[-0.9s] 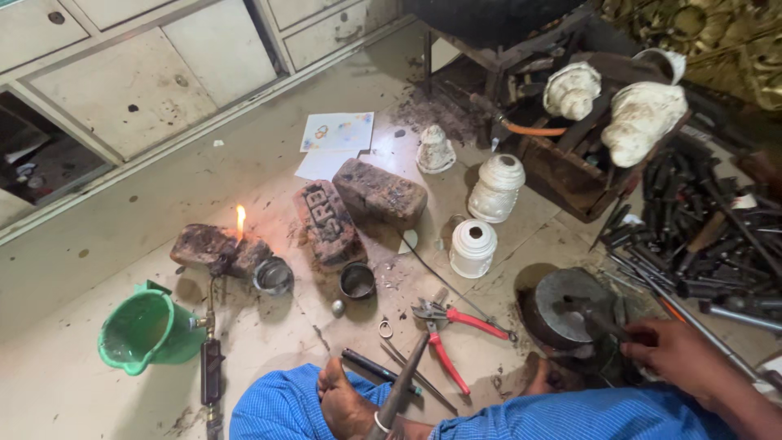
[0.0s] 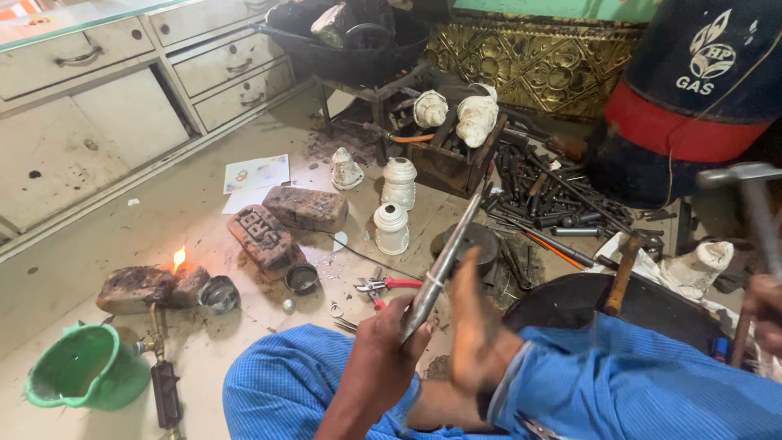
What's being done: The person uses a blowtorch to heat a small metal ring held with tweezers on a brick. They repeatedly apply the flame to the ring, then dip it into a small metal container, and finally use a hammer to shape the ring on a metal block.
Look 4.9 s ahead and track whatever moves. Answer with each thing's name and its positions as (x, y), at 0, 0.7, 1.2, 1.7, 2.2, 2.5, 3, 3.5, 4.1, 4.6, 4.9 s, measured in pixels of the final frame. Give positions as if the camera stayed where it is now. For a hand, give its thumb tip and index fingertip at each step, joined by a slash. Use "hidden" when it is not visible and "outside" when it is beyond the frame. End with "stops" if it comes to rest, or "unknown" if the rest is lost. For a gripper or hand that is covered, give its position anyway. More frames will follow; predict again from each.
tapered steel ring mandrel: (445, 263) (455, 264) (466, 251) stops
small dark-handled hammer: (760, 220) (570, 272) (570, 284) (491, 249) (501, 248) (486, 257) (498, 263) (498, 251) (507, 250) (501, 253) (500, 256)
small silver ring: (435, 281) (451, 271) (461, 258) stops
left hand: (428, 327)/(418, 306) (443, 298)/(430, 288) (450, 283)/(444, 270) (449, 279)/(442, 267) (444, 281)/(440, 270) (446, 276)/(440, 271) (448, 267)/(442, 268) (448, 265)/(441, 265) (455, 259)/(447, 256) (454, 276)/(450, 260) (454, 267)/(449, 275)
right hand: (709, 301)/(716, 275) (589, 315)/(587, 290) (589, 322)/(591, 296) (516, 280)/(502, 252) (516, 277)/(510, 258) stops

